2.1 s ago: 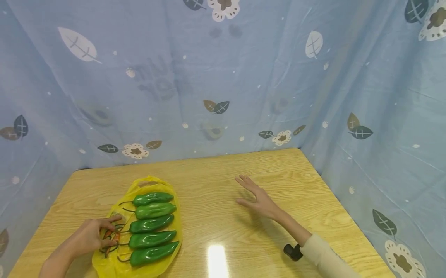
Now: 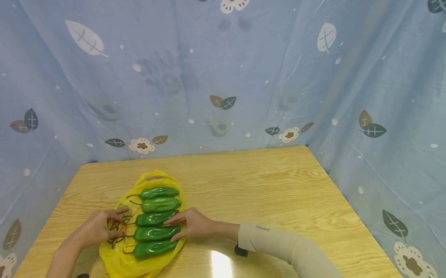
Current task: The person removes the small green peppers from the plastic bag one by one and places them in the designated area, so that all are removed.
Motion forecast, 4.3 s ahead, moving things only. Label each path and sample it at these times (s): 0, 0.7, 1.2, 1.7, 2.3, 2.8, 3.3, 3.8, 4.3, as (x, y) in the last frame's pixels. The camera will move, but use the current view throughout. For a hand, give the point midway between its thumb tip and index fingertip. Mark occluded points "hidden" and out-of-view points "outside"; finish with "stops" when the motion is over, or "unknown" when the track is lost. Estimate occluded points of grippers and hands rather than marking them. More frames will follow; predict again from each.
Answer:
green pepper: (155, 233) (153, 234) (161, 231) (182, 224) (208, 242) (227, 243) (233, 233) (232, 218) (230, 202)
right hand: (167, 235) (162, 235) (171, 230) (192, 223) (219, 240) (237, 240) (243, 229) (241, 216) (238, 200)

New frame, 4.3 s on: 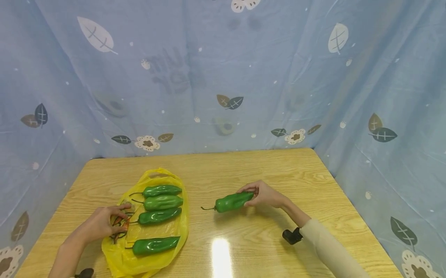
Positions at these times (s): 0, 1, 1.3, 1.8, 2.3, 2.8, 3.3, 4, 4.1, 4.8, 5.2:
green pepper: (233, 202) (228, 176) (226, 178) (225, 180) (224, 180) (223, 180) (221, 176) stops
right hand: (242, 201) (235, 175) (234, 176) (232, 177) (231, 178) (230, 178) (232, 172) (247, 166) (246, 167) (242, 178) (239, 187)

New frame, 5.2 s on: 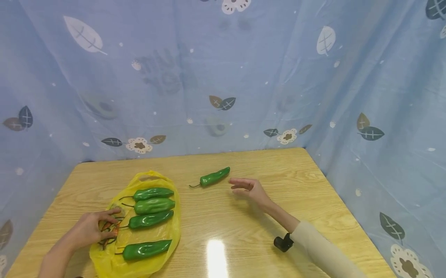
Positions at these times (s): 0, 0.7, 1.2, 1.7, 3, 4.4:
green pepper: (151, 220) (151, 220) (151, 220) (151, 220) (148, 221) (164, 216)
right hand: (232, 188) (225, 217) (214, 229) (184, 226) (158, 221) (170, 217)

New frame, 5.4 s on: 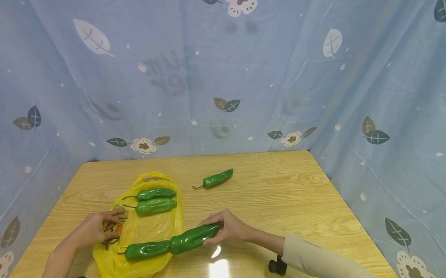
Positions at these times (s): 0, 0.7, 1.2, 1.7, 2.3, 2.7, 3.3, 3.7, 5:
green pepper: (194, 239) (220, 238) (243, 229) (259, 217) (264, 202) (266, 196) (265, 178) (261, 173) (256, 170)
right hand: (201, 236) (227, 236) (253, 227) (268, 216) (273, 202) (275, 194) (274, 178) (269, 170) (265, 168)

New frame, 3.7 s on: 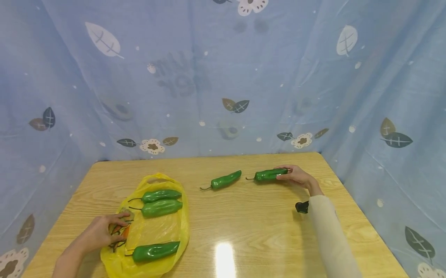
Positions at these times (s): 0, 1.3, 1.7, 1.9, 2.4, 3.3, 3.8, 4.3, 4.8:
right hand: (278, 173) (274, 170) (275, 169) (275, 168) (275, 158) (260, 189) (256, 206) (255, 218) (253, 228)

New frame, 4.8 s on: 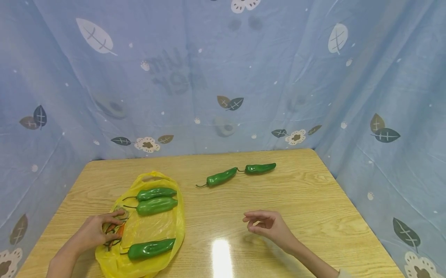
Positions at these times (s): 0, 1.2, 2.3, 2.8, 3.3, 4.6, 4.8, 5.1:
right hand: (249, 223) (230, 225) (197, 225) (179, 229) (167, 235) (164, 246) (161, 248) (163, 243)

